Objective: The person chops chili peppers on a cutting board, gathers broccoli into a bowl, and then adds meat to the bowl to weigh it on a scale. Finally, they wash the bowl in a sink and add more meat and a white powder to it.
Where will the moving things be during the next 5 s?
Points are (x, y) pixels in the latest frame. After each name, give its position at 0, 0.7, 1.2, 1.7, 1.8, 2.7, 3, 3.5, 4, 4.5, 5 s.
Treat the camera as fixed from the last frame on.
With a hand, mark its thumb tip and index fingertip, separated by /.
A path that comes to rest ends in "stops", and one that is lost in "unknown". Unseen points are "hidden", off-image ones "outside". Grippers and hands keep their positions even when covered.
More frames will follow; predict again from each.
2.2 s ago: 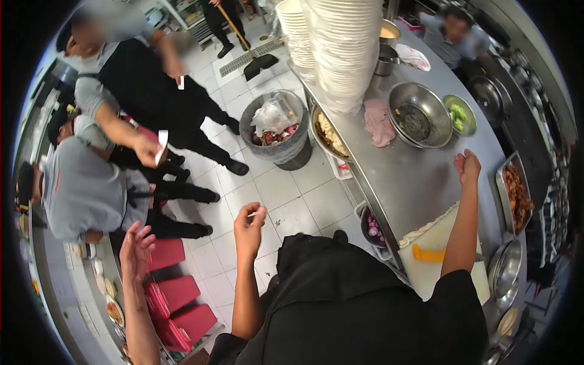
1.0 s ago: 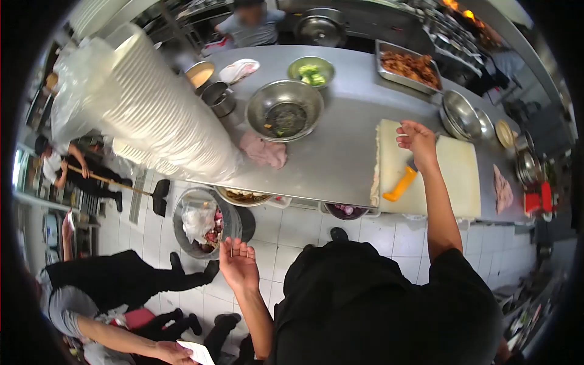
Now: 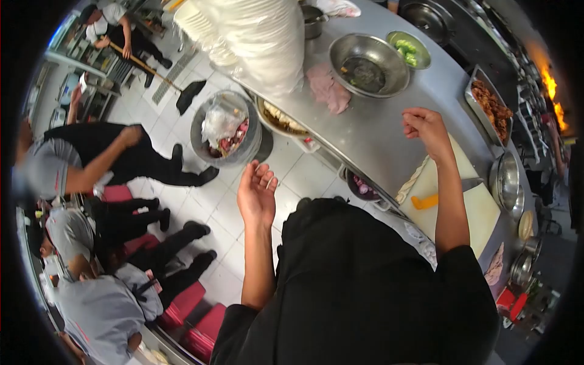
small steel mixing bowl: (524, 267) (524, 267) (524, 267) (524, 267) (524, 267) (524, 267) (524, 267) (521, 268) (523, 263) (516, 197) (483, 198)
left hand: (249, 167)/(256, 165) (219, 177)/(226, 173) (235, 168)/(241, 165) (271, 189)/(275, 184) (284, 192)/(287, 186) (315, 210)/(311, 209) (333, 230)/(326, 228) (338, 239)/(331, 237) (341, 217)/(335, 214) (442, 94)/(438, 99) (453, 110)/(449, 114)
right hand: (407, 116)/(405, 121) (461, 135)/(459, 133) (498, 185)/(494, 184) (511, 225)/(511, 229) (510, 225)/(510, 229) (536, 262)/(539, 259) unknown

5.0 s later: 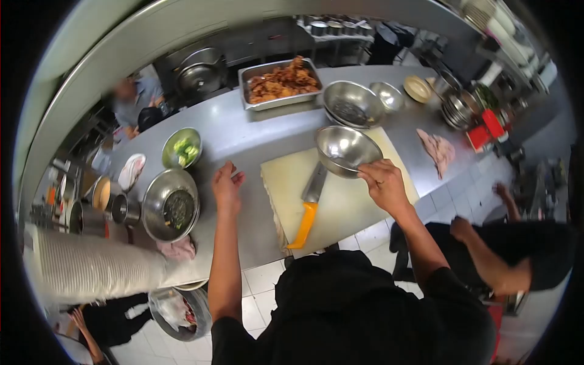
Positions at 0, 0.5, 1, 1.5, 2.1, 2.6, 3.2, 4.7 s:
small steel mixing bowl: (349, 151) (374, 164) (382, 173) (382, 173) (388, 174) (462, 181) (479, 157) (535, 259)
left hand: (230, 162)/(234, 165) (298, 200)/(299, 199) (363, 232)/(360, 229) (365, 288)/(362, 285) (382, 301)/(377, 298) (453, 198)/(445, 196) (472, 163)/(470, 161) (533, 248)/(533, 246)
right hand: (362, 175)/(362, 170) (395, 190)/(389, 184) (411, 189)/(411, 181) (427, 186)/(426, 176) (408, 172)/(402, 160) (465, 165)/(458, 159) (500, 138)/(498, 137) (522, 285)/(521, 286)

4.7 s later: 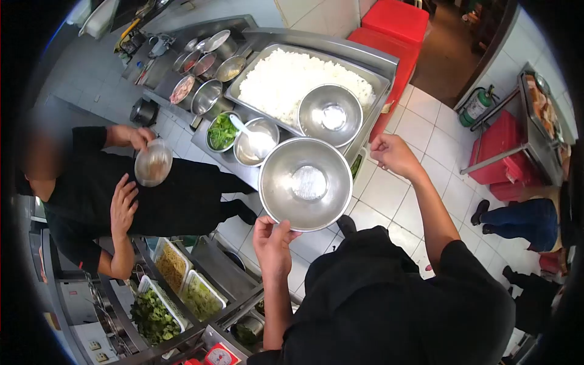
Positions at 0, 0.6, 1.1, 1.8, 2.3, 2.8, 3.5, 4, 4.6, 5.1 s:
small steel mixing bowl: (306, 183) (275, 122) (223, 144) (159, 161) (156, 91) (150, 89) (155, 79) stops
handful of sliced raw red meat: hidden hidden hidden hidden hidden hidden (186, 58) (188, 64) (161, 54) (165, 83)
left hand: (284, 221)/(278, 219) (254, 162)/(248, 161) (212, 178)/(208, 178) (156, 183)/(154, 183) (150, 110)/(149, 111) (144, 105)/(143, 105) (153, 92)/(151, 94) stops
right hand: (373, 154)/(376, 153) (412, 135)/(414, 133) (391, 139)/(394, 137) (223, 109)/(225, 103) (189, 63)/(190, 56) (183, 69)/(188, 63) (183, 57)/(187, 57) (187, 63)/(188, 61) (161, 53)/(158, 53) (167, 73)/(165, 74)

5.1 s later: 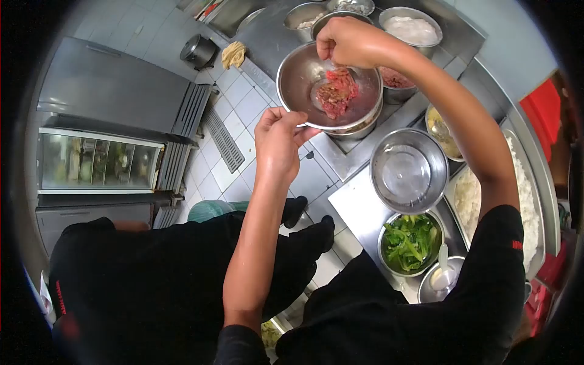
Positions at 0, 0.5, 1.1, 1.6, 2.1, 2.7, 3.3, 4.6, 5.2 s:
small steel mixing bowl: (329, 85) (429, 252) (410, 362) outside outside outside stops
handful of sliced raw red meat: (337, 91) (424, 244) (415, 343) outside outside outside outside outside outside
left hand: (301, 113)/(294, 111) (377, 282)/(367, 277) (385, 363)/(383, 361) outside outside outside outside outside outside
right hand: (340, 59)/(327, 55) (455, 223)/(438, 212) (434, 330)/(425, 325) outside outside outside outside outside outside

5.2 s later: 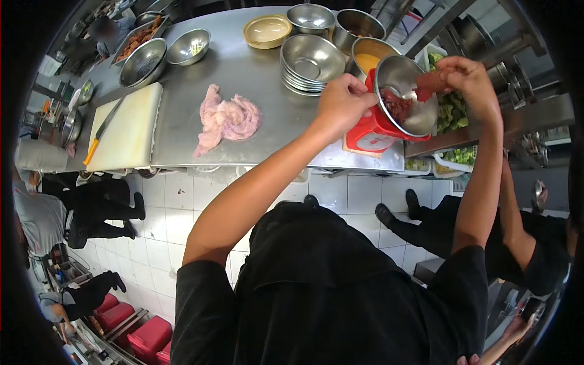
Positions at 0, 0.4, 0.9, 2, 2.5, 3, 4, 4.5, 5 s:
small steel mixing bowl: (405, 96) (406, 97) (407, 99) (282, 161) (136, 176) (93, 260) (126, 337) outside outside
handful of sliced raw red meat: (396, 106) (397, 107) (398, 110) (274, 173) (143, 185) (100, 262) (129, 333) outside outside
small piece of raw red meat: (431, 83) (441, 80) (458, 93) (439, 106) (179, 78) (90, 158) (87, 288) (112, 335) outside
left hand: (375, 97)/(366, 93) (367, 88)/(359, 87) (392, 90)/(377, 85) (256, 177)/(246, 171) (145, 200)/(142, 201) (107, 274)/(107, 277) (136, 337)/(139, 339) outside outside
right hand: (446, 74)/(439, 65) (458, 75)/(448, 65) (469, 89)/(456, 82) (455, 101)/(441, 80) (180, 61)/(170, 60) (85, 151)/(84, 152) (82, 287)/(85, 290) (107, 334)/(110, 337) outside

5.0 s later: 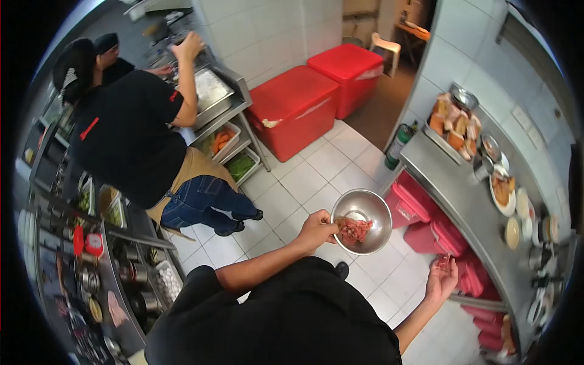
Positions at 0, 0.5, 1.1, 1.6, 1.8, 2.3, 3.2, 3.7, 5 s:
small steel mixing bowl: (360, 222) (349, 199) (283, 257) (192, 329) (185, 344) outside (142, 364) (118, 354) (96, 309)
handful of sliced raw red meat: (353, 229) (345, 210) (286, 269) (200, 336) (192, 349) outside (146, 364) (121, 356) (97, 310)
small piece of raw red meat: (443, 264) (435, 189) (349, 200) (196, 292) (174, 316) (148, 364) (133, 305) (100, 298) (90, 209)
left hand: (340, 227)/(333, 226) (331, 215)/(323, 216) (276, 278)/(271, 280) (202, 343)/(201, 345) (198, 358)/(198, 359) outside outside (128, 363)/outside (101, 321)/(100, 323)
right hand: (454, 261)/(452, 254) (444, 181)/(437, 177) (355, 187)/(346, 187) (187, 281)/(185, 285) (162, 306)/(162, 309) (139, 362)/(140, 360) (126, 303)/(127, 301) (95, 296)/(96, 296) (87, 206)/(87, 206)

